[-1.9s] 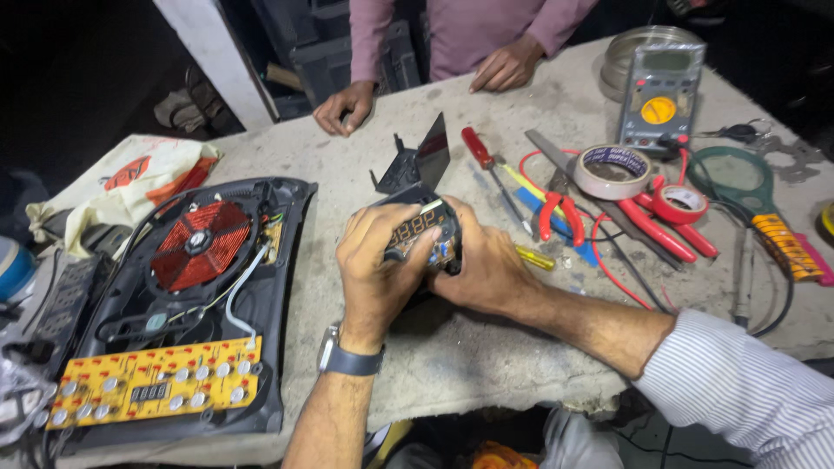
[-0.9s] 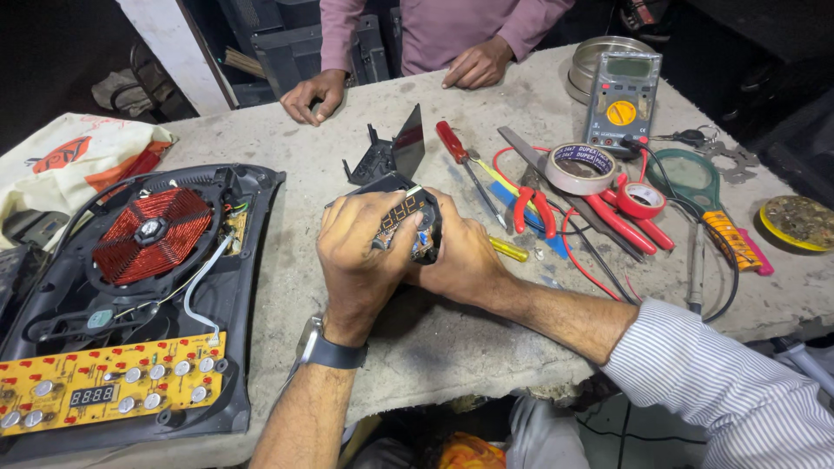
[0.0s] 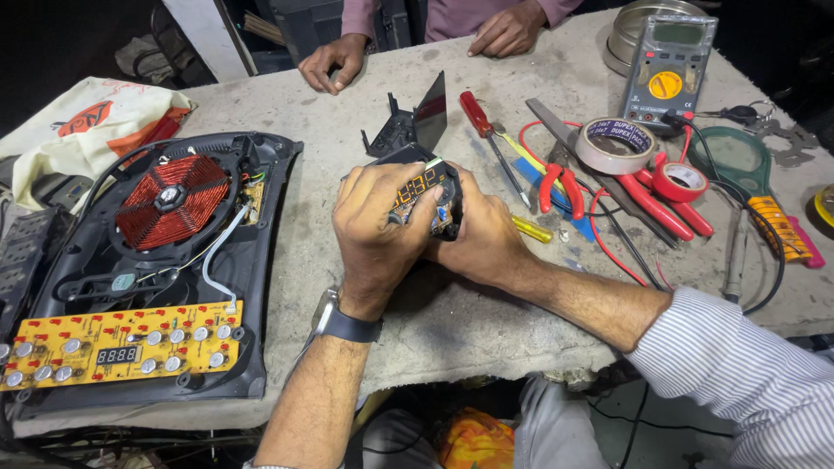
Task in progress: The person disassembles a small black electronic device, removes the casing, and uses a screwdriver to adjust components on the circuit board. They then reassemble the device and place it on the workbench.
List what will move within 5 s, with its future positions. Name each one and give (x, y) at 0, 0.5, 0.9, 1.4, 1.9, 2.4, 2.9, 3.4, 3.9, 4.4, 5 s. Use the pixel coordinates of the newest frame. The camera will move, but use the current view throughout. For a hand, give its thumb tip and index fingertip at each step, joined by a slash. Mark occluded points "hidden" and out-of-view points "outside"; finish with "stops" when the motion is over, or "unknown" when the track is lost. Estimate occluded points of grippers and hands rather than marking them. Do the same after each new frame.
small black electronic device with digital display: (420, 201) (415, 201) (420, 202) (409, 205) (396, 201) (397, 199) (401, 204) (401, 206) (393, 202) (391, 202) (385, 183)
yellow-handled screwdriver: (524, 225) (524, 225) (524, 225) (524, 225) (524, 225) (524, 225) (524, 225) (524, 225) (524, 225) (509, 216) (491, 205)
left hand: (437, 191)/(419, 169) (408, 191)/(362, 141) (377, 178)/(359, 135) (326, 161)/(351, 130) (306, 211)/(278, 190) (410, 265)/(373, 237) (416, 275)/(384, 250) (413, 272)/(382, 246) (397, 271)/(371, 249) (387, 269)/(358, 247) (381, 250)/(369, 249)
right hand: (415, 237)/(436, 161) (414, 249)/(445, 152) (404, 249)/(445, 157) (402, 247)/(440, 156) (420, 201)/(439, 147) (424, 167)/(420, 174) (419, 166)/(425, 184) (435, 170)/(430, 195) (437, 194)/(440, 198) (438, 197)/(433, 192) (518, 212)/(526, 204)

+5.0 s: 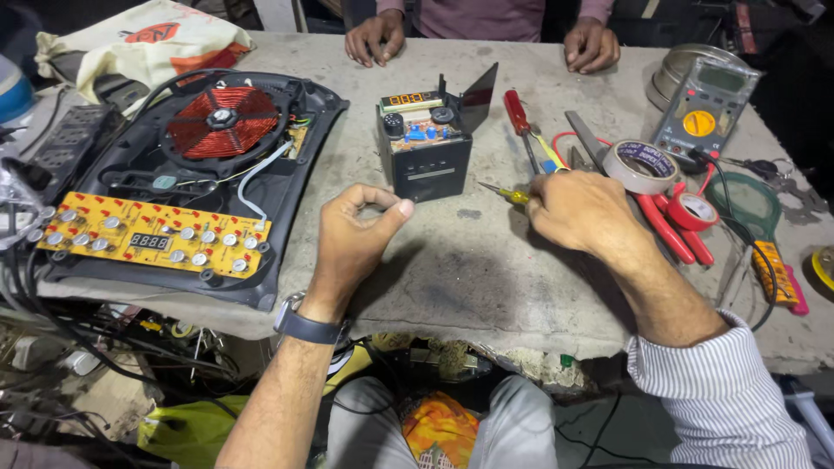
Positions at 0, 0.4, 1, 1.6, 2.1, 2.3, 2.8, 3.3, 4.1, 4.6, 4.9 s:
small black electronic device with digital display: (425, 146) (424, 147) (437, 159) (441, 163) (442, 169) (441, 167) (439, 168) (444, 169) (453, 182) (456, 181) (463, 179)
yellow-handled screwdriver: (513, 195) (540, 163) (546, 181) (451, 207) (459, 204) (465, 199) (513, 198) (532, 210) (501, 202) (508, 198) (522, 185)
left hand: (407, 206)/(395, 205) (429, 180)/(358, 96) (425, 203)/(397, 118) (425, 208)/(393, 124) (424, 212)/(401, 130) (430, 212)/(401, 130) (428, 213)/(397, 128) (422, 203)/(402, 130) (426, 210)/(412, 137) (432, 219)/(417, 135) (452, 221)/(438, 133)
right hand: (537, 205)/(545, 202) (526, 172)/(533, 161) (505, 195)/(513, 182) (425, 206)/(431, 194) (429, 206)/(445, 203) (433, 204)/(446, 200) (471, 199)/(479, 191) (487, 195)/(483, 187) (468, 205)/(491, 187) (472, 206)/(489, 182) (483, 200)/(477, 175)

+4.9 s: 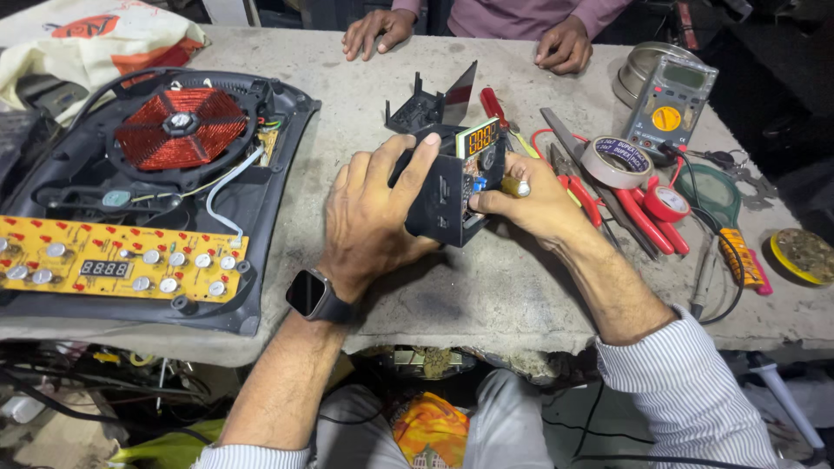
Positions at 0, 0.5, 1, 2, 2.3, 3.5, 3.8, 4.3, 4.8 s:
small black electronic device with digital display: (453, 182) (451, 186) (450, 186) (431, 181) (435, 176) (444, 184) (442, 184) (439, 178) (440, 186)
yellow-handled screwdriver: (512, 186) (508, 186) (509, 186) (499, 198) (520, 196) (485, 230) (484, 236) (542, 189) (502, 186)
left hand: (445, 227)/(431, 136) (453, 221)/(443, 142) (453, 220)/(441, 141) (417, 215)/(388, 129) (424, 212)/(391, 129) (428, 219)/(415, 137) (423, 221)/(414, 138) (430, 218)/(398, 129) (424, 222)/(411, 136)
right hand: (472, 203)/(464, 177) (475, 198)/(467, 178) (476, 198)/(469, 168) (457, 206)/(458, 170) (477, 177)/(497, 151) (440, 217)/(455, 178) (446, 212)/(450, 179) (503, 152)/(517, 140) (463, 177)/(485, 161)

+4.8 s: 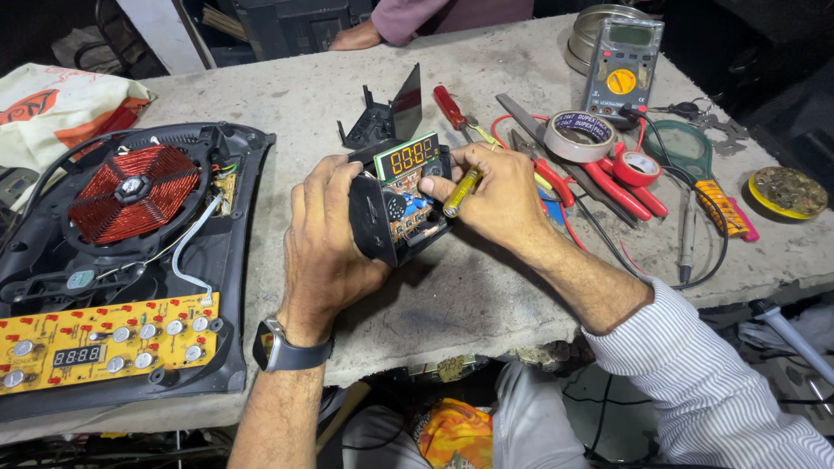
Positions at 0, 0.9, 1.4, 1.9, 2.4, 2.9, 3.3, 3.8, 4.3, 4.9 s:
left hand: (393, 240)/(356, 160) (390, 242)/(358, 162) (392, 237)/(351, 161) (393, 238)/(350, 161) (396, 239)/(350, 160) (393, 243)/(352, 162) (395, 241)/(354, 163) (390, 239)/(352, 164) (392, 241)/(340, 161) (391, 241)/(333, 154)
right hand: (424, 185)/(444, 164) (425, 180)/(459, 180) (428, 191)/(447, 165) (432, 187)/(444, 166) (426, 185)/(447, 163) (428, 189)/(450, 166) (426, 191)/(451, 177) (424, 190)/(449, 178) (425, 191)/(444, 167) (429, 198)/(440, 172)

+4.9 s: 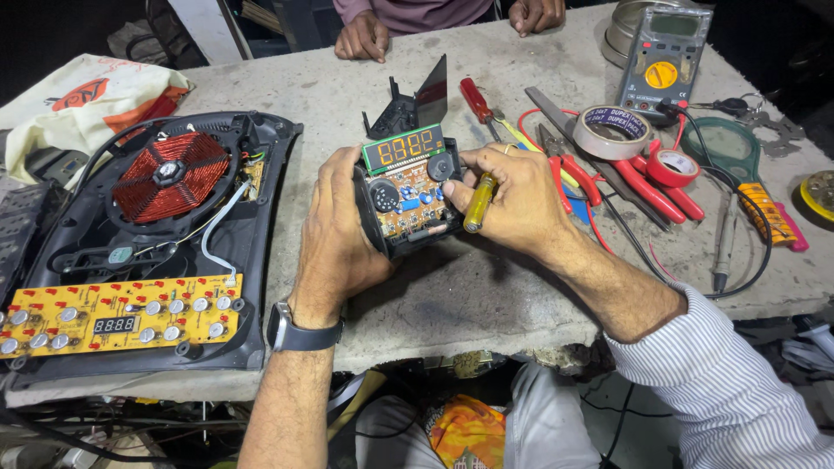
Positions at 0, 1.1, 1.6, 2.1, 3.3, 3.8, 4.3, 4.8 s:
small black electronic device with digital display: (409, 193) (410, 192) (420, 206) (418, 212) (462, 205) (470, 219) (463, 231) (417, 167)
yellow-handled screwdriver: (483, 195) (487, 195) (499, 198) (504, 216) (565, 136) (550, 158) (545, 174) (614, 110)
left hand: (408, 233)/(354, 144) (385, 222)/(357, 154) (393, 265)/(369, 167) (399, 292)/(347, 175) (503, 278)/(501, 249) (527, 330)/(522, 308) (501, 291)/(381, 195) (392, 190)/(353, 169)
right hand: (448, 191)/(461, 165) (456, 186)/(466, 166) (471, 208)/(496, 205) (479, 235)/(512, 220) (512, 123)/(498, 123) (492, 170)/(487, 155) (484, 177)/(479, 173) (567, 76)/(544, 108)

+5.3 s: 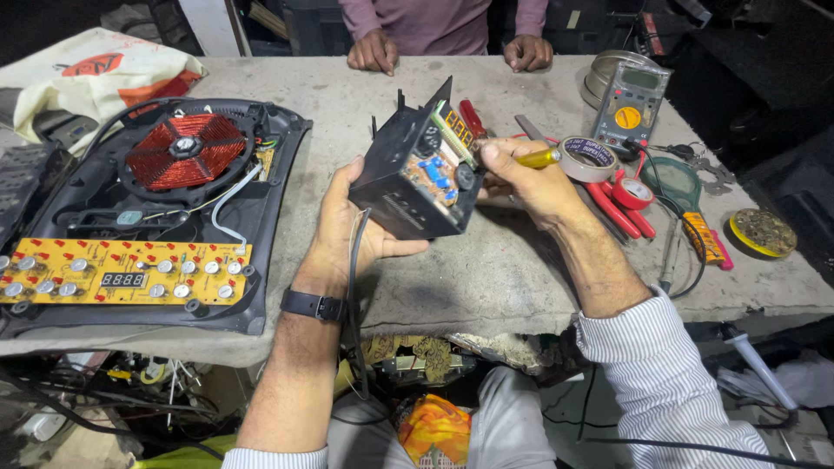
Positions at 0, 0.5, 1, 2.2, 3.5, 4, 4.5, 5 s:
small black electronic device with digital display: (417, 169) (403, 192) (404, 190) (410, 187) (415, 190) (395, 175) stops
yellow-handled screwdriver: (530, 160) (500, 176) (497, 180) (513, 164) (511, 168) (501, 177) (500, 179) (494, 178)
left hand: (356, 158)/(409, 171) (348, 161)/(339, 173) (415, 259)/(350, 162) (368, 216)/(317, 136) (364, 210)/(351, 167) (338, 173)/(340, 166) (353, 154)/(355, 151) (343, 135)/(353, 167)
right hand: (488, 151)/(468, 156) (452, 182)/(450, 175) (453, 186)/(447, 173) (463, 173)/(465, 178) (462, 178)/(459, 188) (458, 195)/(461, 202) (454, 196)/(455, 207) (450, 182)/(450, 203)

